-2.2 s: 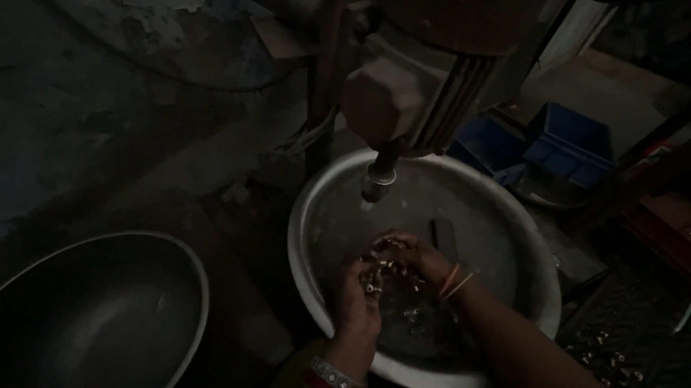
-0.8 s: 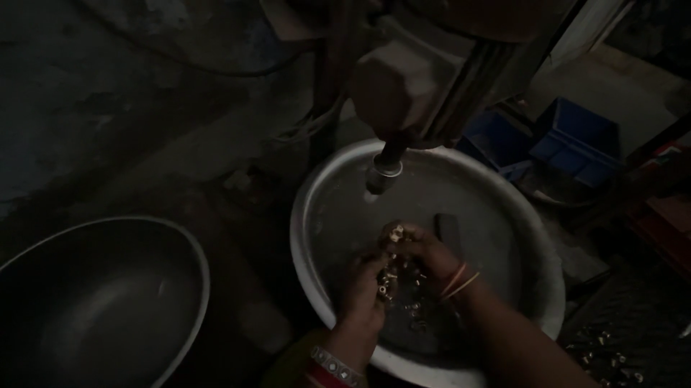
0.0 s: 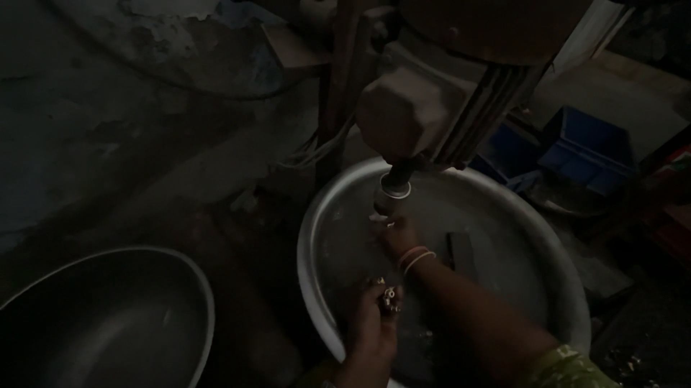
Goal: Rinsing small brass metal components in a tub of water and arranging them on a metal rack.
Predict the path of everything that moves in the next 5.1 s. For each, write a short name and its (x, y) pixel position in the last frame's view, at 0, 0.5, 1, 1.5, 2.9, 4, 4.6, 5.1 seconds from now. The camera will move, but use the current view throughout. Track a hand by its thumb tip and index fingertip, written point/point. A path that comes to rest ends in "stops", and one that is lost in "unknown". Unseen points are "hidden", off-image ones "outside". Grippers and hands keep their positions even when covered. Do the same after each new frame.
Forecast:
handful of small brass components: (388, 297) (399, 290) (413, 281) outside (606, 301) (658, 342) (655, 339) (646, 328)
left hand: (382, 285)/(385, 283) (379, 290)/(379, 287) (380, 260)/(398, 263) outside (612, 299)/(600, 296) (687, 362)/(666, 343) (674, 351)/(658, 344) (660, 338)/(648, 321)
right hand: (377, 227)/(378, 225) (380, 226)/(382, 230) (406, 256)/(393, 254) outside (675, 329)/(667, 331) (683, 345)/(664, 345) outside/(673, 356) (632, 352)/(636, 346)

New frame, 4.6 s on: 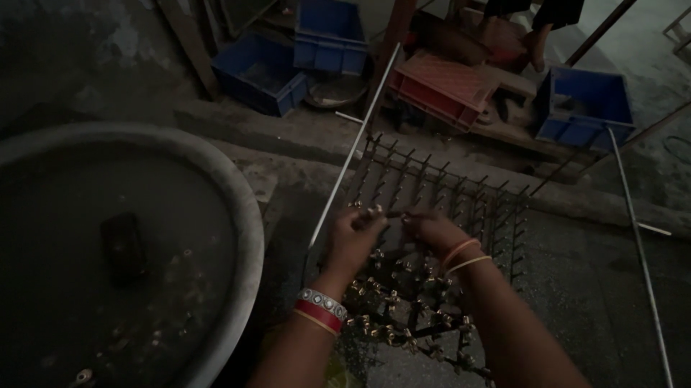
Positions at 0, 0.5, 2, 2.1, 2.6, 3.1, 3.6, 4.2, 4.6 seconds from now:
handful of small brass components: (373, 216) (369, 208) (438, 227) (451, 243) hidden hidden hidden hidden hidden
left hand: (384, 220)/(378, 219) (379, 212)/(371, 200) (441, 233)/(441, 227) (442, 246)/(445, 244) (439, 246)/(439, 248) (428, 301)/(429, 299) outside/(45, 372) (59, 295)/(79, 301) (100, 322)/(109, 304)
right hand: (406, 220)/(399, 219) (388, 223)/(393, 216) (515, 246)/(503, 237) (482, 255)/(479, 243) (464, 255)/(469, 248) (465, 252)/(471, 254) (90, 365)/(32, 306) (143, 301)/(129, 270) (115, 297)/(100, 293)

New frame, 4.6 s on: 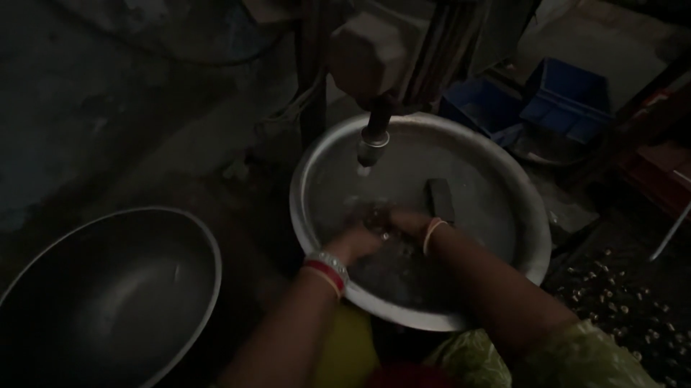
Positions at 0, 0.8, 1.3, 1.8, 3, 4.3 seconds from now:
handful of small brass components: hidden (376, 248) (369, 241) (374, 241) (364, 239) (352, 238)
left hand: (384, 244)/(382, 236) (361, 226)/(384, 223) (349, 226)/(371, 218) (354, 225)/(376, 217) (334, 232)/(354, 221) (323, 231)/(342, 217)
right hand: (382, 233)/(368, 226) (393, 254)/(389, 221) (399, 250)/(396, 237) (387, 246)/(389, 227) (367, 184)/(370, 187) (361, 181)/(361, 170)

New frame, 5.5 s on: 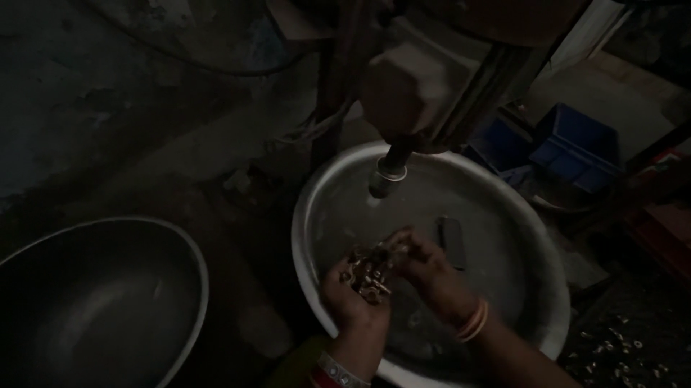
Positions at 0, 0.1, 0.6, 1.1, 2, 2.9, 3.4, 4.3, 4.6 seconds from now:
handful of small brass components: (368, 274) (369, 277) (369, 277) (370, 275) (372, 273) (368, 279) (371, 280) (388, 284) (387, 271)
left hand: (341, 263)/(359, 252) (339, 266)/(358, 252) (342, 263)/(365, 250) (340, 264)/(363, 250) (347, 260)/(367, 248) (335, 265)/(356, 249) (352, 267)/(360, 248) (371, 253)/(390, 253) (379, 258)/(389, 256)
right hand: (395, 262)/(385, 250) (407, 245)/(393, 235) (377, 225)/(378, 219) (379, 211)/(383, 202) (383, 274)/(370, 251) (373, 209)/(373, 200) (370, 221)/(372, 213) (388, 273)/(378, 262) (393, 250)/(386, 232)

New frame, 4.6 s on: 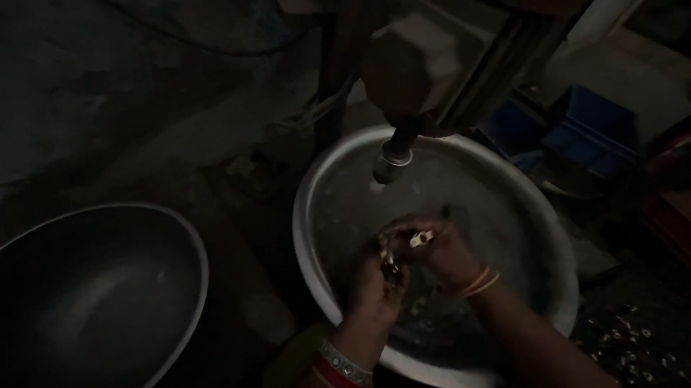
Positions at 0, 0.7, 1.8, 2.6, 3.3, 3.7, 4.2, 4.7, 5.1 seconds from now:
handful of small brass components: (390, 262) (382, 259) (380, 277) (388, 258) (381, 278) (374, 270) (374, 267) (377, 268) (389, 262)
left hand: (381, 249)/(391, 247) (364, 246)/(376, 242) (363, 251)/(381, 256) (382, 248)/(387, 247) (363, 255)/(381, 256) (351, 257)/(369, 246) (353, 253)/(369, 255) (364, 249)/(373, 246) (376, 252)/(381, 251)
right hand: (396, 242)/(388, 224) (385, 256)/(379, 246) (372, 198)/(374, 201) (382, 245)/(373, 230) (376, 210)/(388, 195) (377, 199)/(378, 185) (385, 220)/(386, 213) (394, 248)/(384, 239) (397, 263)/(382, 239)

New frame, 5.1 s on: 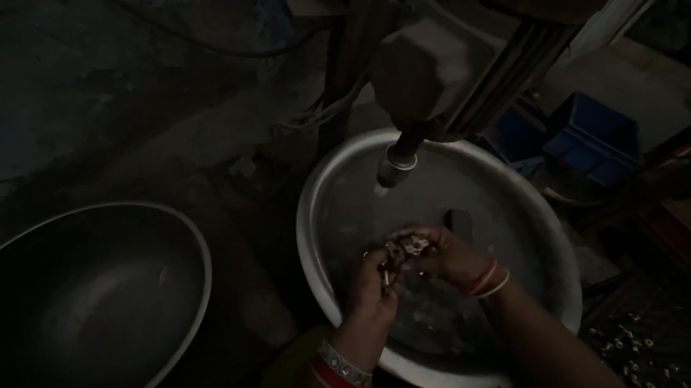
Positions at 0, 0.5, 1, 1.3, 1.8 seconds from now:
handful of small brass components: (393, 263) (395, 256) (382, 276) stops
right hand: (402, 265)/(388, 240) (399, 251)/(391, 232) (387, 225)/(381, 214) (390, 204)/(384, 193) (384, 211)/(372, 204)

